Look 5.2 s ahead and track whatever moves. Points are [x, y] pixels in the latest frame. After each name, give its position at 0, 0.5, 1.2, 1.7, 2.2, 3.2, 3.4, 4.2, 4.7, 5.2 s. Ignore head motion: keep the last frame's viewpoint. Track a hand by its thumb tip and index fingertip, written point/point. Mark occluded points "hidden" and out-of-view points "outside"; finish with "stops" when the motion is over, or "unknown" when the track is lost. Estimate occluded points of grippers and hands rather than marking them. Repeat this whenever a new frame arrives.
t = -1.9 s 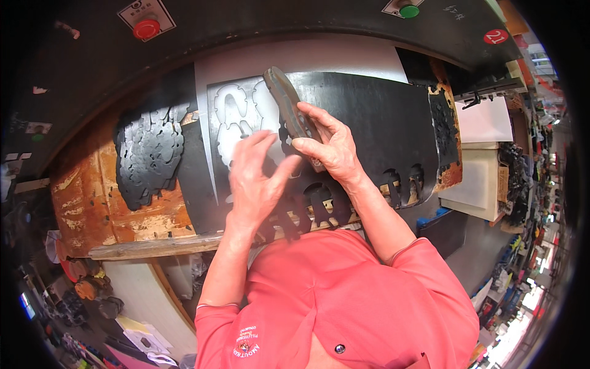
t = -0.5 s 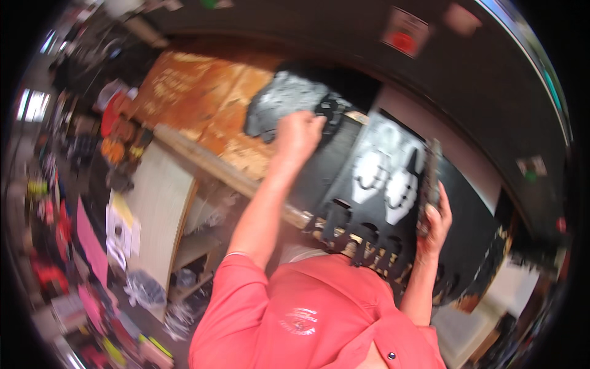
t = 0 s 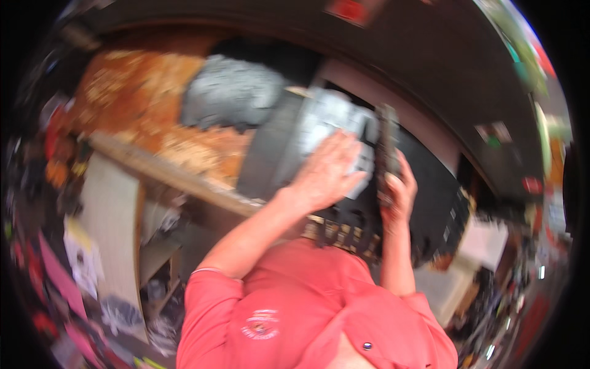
sole-shaped metal cutting die: [387, 157] [397, 155] [383, 136] [383, 143] hidden hidden [369, 183] [381, 178] [390, 180] [394, 182]
left hand: [357, 170]/[355, 137] [343, 159]/[346, 129] [334, 138]/[336, 111] [325, 199]/[329, 188] [331, 188]/[326, 189] [328, 210]/[323, 205] [322, 228]/[317, 223] [347, 198]/[352, 177] [353, 174]/[350, 151] [348, 159]/[344, 163]
right hand: [385, 177]/[392, 150] [376, 178]/[399, 158] [363, 159]/[385, 136] [364, 160]/[390, 143] [461, 188]/[459, 191] [400, 214]/[397, 217] [395, 222]/[392, 225] [376, 202]/[384, 174] [388, 199]/[389, 172] [394, 203]/[394, 174]

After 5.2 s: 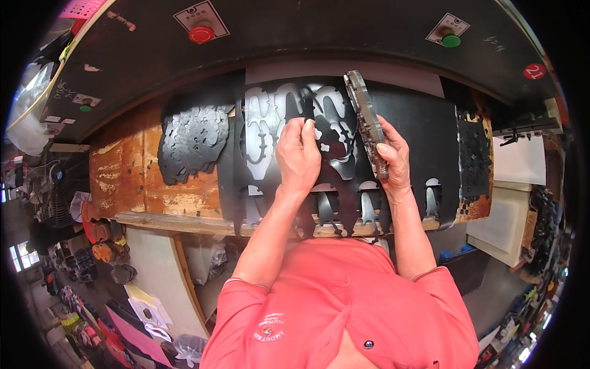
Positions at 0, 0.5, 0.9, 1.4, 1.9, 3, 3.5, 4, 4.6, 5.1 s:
sole-shaped metal cutting die: [367, 123] [364, 124] [364, 124] [365, 123] [347, 118] [352, 138] [352, 138] [352, 138] [352, 138] [359, 120]
black cut leather piece: [323, 129] [248, 123] [216, 119] hidden hidden hidden hidden hidden hidden hidden
left hand: [309, 124]/[309, 129] [234, 113]/[238, 113] [202, 112]/[201, 111] [314, 144]/[304, 115] [284, 137]/[273, 112] [317, 206]/[311, 208] [317, 198]/[308, 202] [316, 198]/[307, 202] [321, 183]/[319, 179] [326, 153]/[332, 131]
right hand: [378, 145]/[370, 116] [376, 148]/[367, 117] [375, 150]/[367, 117] [370, 149]/[372, 118] [339, 150]/[350, 119] [409, 154]/[412, 149] [410, 183]/[411, 185] [401, 187]/[403, 190] [378, 165]/[389, 150] [354, 153]/[364, 117]

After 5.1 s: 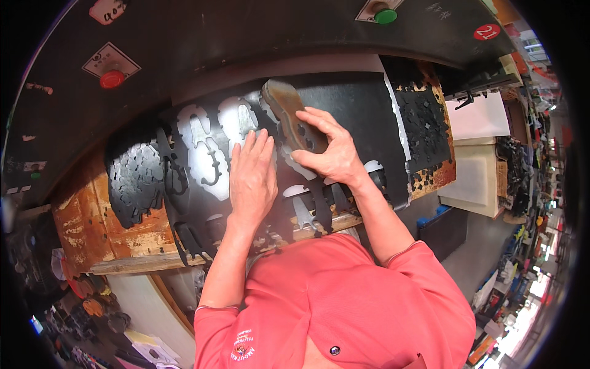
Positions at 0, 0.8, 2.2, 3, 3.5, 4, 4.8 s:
sole-shaped metal cutting die: [293, 120] [317, 117] [320, 117] [314, 117] [323, 132] hidden hidden
left hand: [267, 162]/[267, 139] [256, 118]/[261, 127] [247, 160]/[234, 130] [221, 164]/[217, 144] [278, 217]/[279, 215] [273, 209]/[270, 209] [269, 207]/[264, 207]
right hand: [296, 156]/[298, 116] [328, 137]/[319, 107] [327, 140]/[323, 108] [324, 152]/[326, 113] [331, 167]/[337, 127] [392, 141]/[392, 140] [353, 182]/[352, 181]

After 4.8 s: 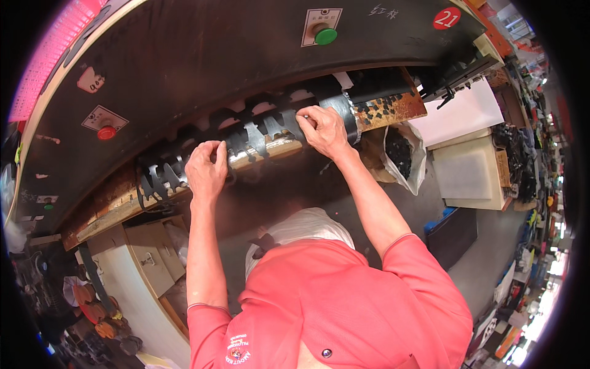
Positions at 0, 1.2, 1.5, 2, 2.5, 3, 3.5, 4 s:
sole-shaped metal cutting die: hidden [276, 58] [287, 53] [291, 56] [291, 57] [290, 56] [294, 58] [294, 61]
black cut leather piece: hidden hidden [276, 68] [194, 82] [129, 126] hidden hidden hidden
left hand: [222, 144]/[219, 147] [276, 89]/[262, 74] [286, 79]/[283, 72] [175, 97]/[180, 95] [125, 140]/[129, 142] [183, 106]/[173, 90] [212, 107]/[198, 88] [200, 121]/[197, 111]
right hand: [301, 119]/[302, 119] [283, 72]/[284, 58] [293, 58]/[290, 53] [302, 61]/[297, 55] [301, 63]/[298, 55] [301, 62]/[297, 56] [300, 87]/[300, 62] [301, 92]/[308, 62]

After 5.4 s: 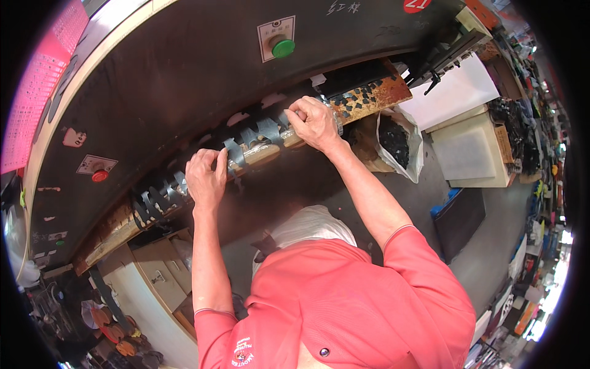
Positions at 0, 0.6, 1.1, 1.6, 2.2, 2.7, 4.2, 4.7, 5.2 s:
sole-shaped metal cutting die: hidden [270, 72] [257, 61] [270, 52] [288, 51] [287, 53] [299, 79] [296, 78] [312, 45]
black leather sheet with cutouts: [235, 152] [235, 152] [235, 152] [235, 152] [235, 152] [235, 152] [241, 152] [226, 144] [244, 139]
black cut leather piece: hidden hidden hidden [277, 73] [259, 60] [125, 132] [120, 154] hidden hidden
left hand: [224, 152]/[218, 159] [229, 161]/[223, 167] [238, 88]/[233, 73] [291, 81]/[280, 72] [243, 79]/[243, 77] [120, 149]/[121, 147] [118, 169]/[116, 172] [154, 139]/[144, 130] [207, 140]/[189, 119]
right hand: [290, 112]/[296, 114] [290, 104]/[296, 104] [270, 90]/[264, 59] [276, 63]/[278, 51] [287, 56]/[291, 46] [288, 65]/[292, 48] [312, 103]/[307, 74] [306, 106]/[304, 76] [323, 66]/[321, 46]

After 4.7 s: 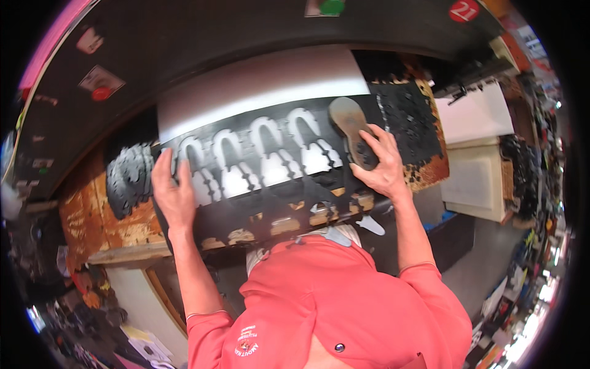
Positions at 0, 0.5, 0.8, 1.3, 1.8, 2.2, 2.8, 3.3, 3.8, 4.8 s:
sole-shaped metal cutting die: [354, 132] [394, 120] [384, 98] [381, 101] [371, 121] [363, 128] [367, 134] stops
black leather sheet with cutouts: [263, 180] [283, 176] [281, 180] stops
left hand: [182, 166]/[170, 152] [244, 176]/[226, 149] [244, 180]/[226, 153] [245, 180]/[228, 154] [239, 181]/[225, 154] [235, 181]/[223, 155] [228, 182]/[220, 156] [226, 181]/[219, 156] [226, 181]/[219, 156] [209, 178]/[195, 162]
right hand: [357, 166]/[364, 133] [399, 156]/[398, 119] [418, 109]/[377, 82] [387, 100]/[377, 86] [358, 149]/[372, 123] [362, 145]/[369, 129] [392, 111]/[392, 99] [383, 127]/[384, 117] [381, 127]/[378, 116] [370, 84]/[364, 71]

